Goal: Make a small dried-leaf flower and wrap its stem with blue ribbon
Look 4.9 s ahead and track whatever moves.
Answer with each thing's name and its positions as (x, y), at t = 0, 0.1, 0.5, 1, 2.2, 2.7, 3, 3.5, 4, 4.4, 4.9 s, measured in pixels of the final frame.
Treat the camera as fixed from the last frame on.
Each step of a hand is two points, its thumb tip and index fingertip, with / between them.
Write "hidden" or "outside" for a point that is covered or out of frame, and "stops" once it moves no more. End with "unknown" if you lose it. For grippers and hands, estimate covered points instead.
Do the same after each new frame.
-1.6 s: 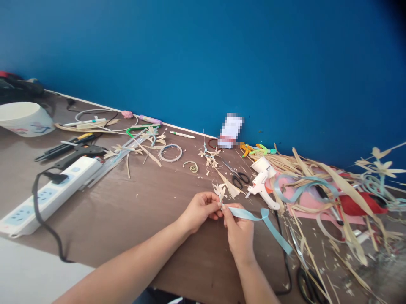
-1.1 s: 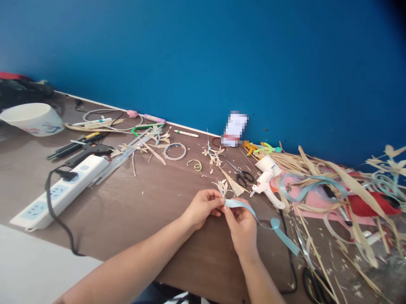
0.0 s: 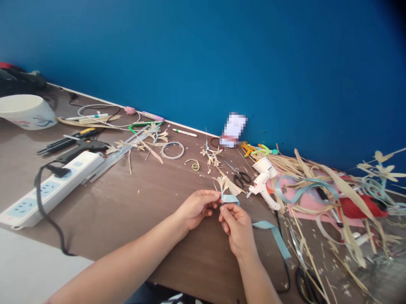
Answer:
small dried-leaf flower: (222, 187) (221, 187) (221, 186) (222, 185) (204, 176) (215, 180) (216, 181) (217, 182) stops
light blue ribbon: (257, 224) (258, 226) (257, 226) (257, 224) (237, 199) (248, 193) (250, 195) (247, 191) (247, 193) stops
white hot glue gun: (263, 185) (263, 185) (263, 185) (263, 185) (280, 192) (405, 272) (264, 233) (245, 226) (247, 226) (250, 229) (253, 231)
left hand: (221, 197)/(222, 199) (222, 198)/(223, 199) (224, 198)/(224, 204) (225, 199)/(221, 206) (208, 195)/(207, 194) (219, 194)/(217, 196) (220, 195)/(218, 198) (221, 196)/(221, 199) (221, 196)/(222, 199) stops
right hand: (221, 206)/(221, 212) (222, 206)/(221, 213) (223, 207)/(224, 213) (222, 206)/(222, 213) (279, 204)/(285, 196) (359, 260)/(365, 249) (262, 247)/(245, 237) (248, 236)/(232, 232) (245, 238)/(232, 235) (248, 240)/(237, 241) (252, 241)/(239, 240)

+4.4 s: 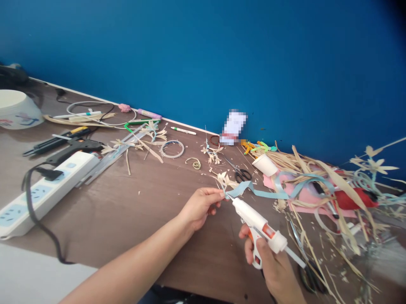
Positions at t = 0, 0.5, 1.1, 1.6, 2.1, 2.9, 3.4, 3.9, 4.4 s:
small dried-leaf flower: (223, 182) (224, 182) (224, 182) (224, 183) (224, 183) (225, 184) (188, 154) (184, 159) (208, 195)
light blue ribbon: (254, 191) (254, 191) (256, 191) (256, 192) (255, 192) (255, 192) (206, 162) (222, 171) (256, 228)
white hot glue gun: (257, 225) (260, 227) (257, 225) (257, 225) (255, 227) (258, 230) (335, 219) (266, 173) (263, 171)
left hand: (228, 195)/(227, 198) (229, 195)/(228, 199) (229, 196)/(228, 200) (229, 197)/(229, 201) (230, 198)/(229, 201) (230, 198)/(229, 202) (198, 169)/(196, 168) (200, 176)/(195, 176) (217, 207)/(216, 210)
right hand: (256, 236)/(244, 237) (260, 237)/(245, 237) (258, 237)/(245, 235) (259, 235)/(245, 234) (258, 236)/(247, 235) (259, 239)/(249, 235) (309, 226)/(309, 218) (267, 186)/(269, 176) (261, 185)/(265, 174)

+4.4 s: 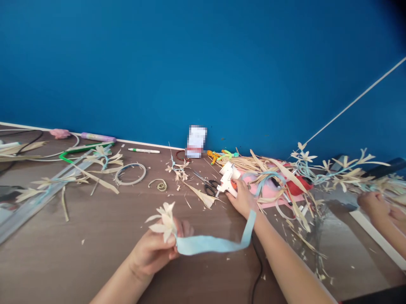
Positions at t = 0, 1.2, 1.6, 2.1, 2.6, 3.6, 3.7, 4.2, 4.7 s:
small dried-leaf flower: (166, 224) (197, 205) (197, 205) (195, 209) (194, 209) (191, 211) (191, 211) (196, 210) (196, 208)
light blue ribbon: (217, 245) (231, 209) (233, 207) (229, 209) (231, 211) (227, 223) (227, 222) (230, 210) (233, 222)
left hand: (175, 236)/(176, 238) (199, 219)/(200, 222) (199, 220)/(201, 226) (200, 222)/(196, 225) (201, 220)/(196, 224) (196, 222)/(191, 224) (196, 221)/(192, 224) (200, 225)/(200, 225) (199, 220)/(197, 223)
right hand: (229, 192)/(231, 181) (197, 223)/(197, 220) (199, 222)/(199, 227) (197, 224)/(200, 226) (201, 220)/(201, 225) (195, 230)/(196, 237) (196, 229)/(198, 237) (199, 224)/(201, 227) (198, 223)/(199, 224)

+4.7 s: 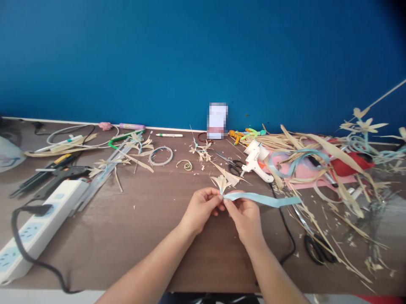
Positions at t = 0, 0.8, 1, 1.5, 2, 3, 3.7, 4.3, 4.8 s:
light blue ribbon: (261, 199) (264, 204) (262, 206) (262, 212) (263, 213) (267, 210) (271, 210) (271, 211) (273, 204)
left hand: (225, 196)/(223, 198) (226, 196)/(224, 199) (225, 197)/(223, 200) (229, 199)/(227, 202) (228, 203)/(225, 205) (229, 198)/(227, 200) (231, 201)/(228, 200) (231, 201)/(229, 199) (224, 197)/(224, 197)
right hand: (224, 199)/(226, 199) (227, 204)/(222, 205) (226, 204)/(222, 207) (230, 210)/(224, 206) (229, 217)/(221, 213) (231, 212)/(223, 213) (234, 215)/(225, 212) (234, 214)/(227, 213) (229, 210)/(226, 212)

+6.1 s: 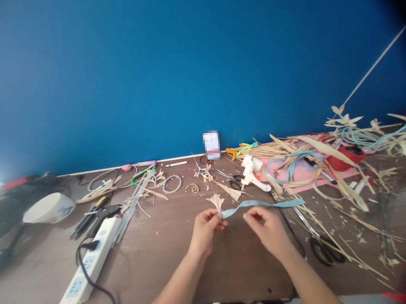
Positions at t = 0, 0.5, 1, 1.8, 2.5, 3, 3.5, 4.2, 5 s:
small dried-leaf flower: (217, 203) (219, 206) (220, 206) (220, 210) (216, 210) (211, 208) (215, 206) (214, 207) (230, 216)
light blue ribbon: (261, 203) (264, 205) (265, 210) (266, 217) (264, 216) (261, 201) (261, 212) (264, 222) (272, 221)
left hand: (223, 213)/(223, 215) (226, 217)/(226, 218) (227, 219)/(227, 217) (231, 226)/(230, 223) (227, 222)/(225, 226) (223, 219)/(223, 223) (225, 222)/(228, 222) (222, 219)/(224, 227) (226, 227)/(233, 235)
right hand: (248, 215)/(251, 222) (231, 222)/(228, 227) (233, 221)/(229, 226) (231, 226)/(231, 233) (227, 227)/(230, 232) (230, 228)/(227, 231) (228, 228)/(228, 233) (228, 241)/(227, 245) (236, 231)/(228, 226)

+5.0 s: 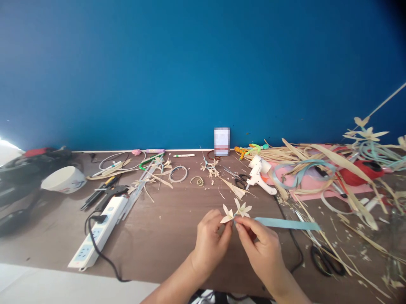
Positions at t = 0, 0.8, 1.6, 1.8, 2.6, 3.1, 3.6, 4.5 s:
small dried-leaf flower: (235, 212) (222, 197) (225, 200) (224, 202) (217, 201) stops
light blue ribbon: (278, 223) (268, 218) (266, 217) (268, 215) (267, 211) (265, 213) stops
left hand: (230, 222)/(236, 230) (228, 210)/(230, 214) (230, 211)/(233, 214) (230, 213)/(233, 217) (226, 211)/(227, 213) (226, 214)/(229, 214) stops
right hand: (240, 226)/(232, 221) (227, 226)/(224, 224) (233, 217)/(232, 214) (234, 217)/(233, 216) (231, 225)/(225, 217) (229, 224)/(224, 217) (227, 224)/(226, 223) (228, 221)/(226, 220)

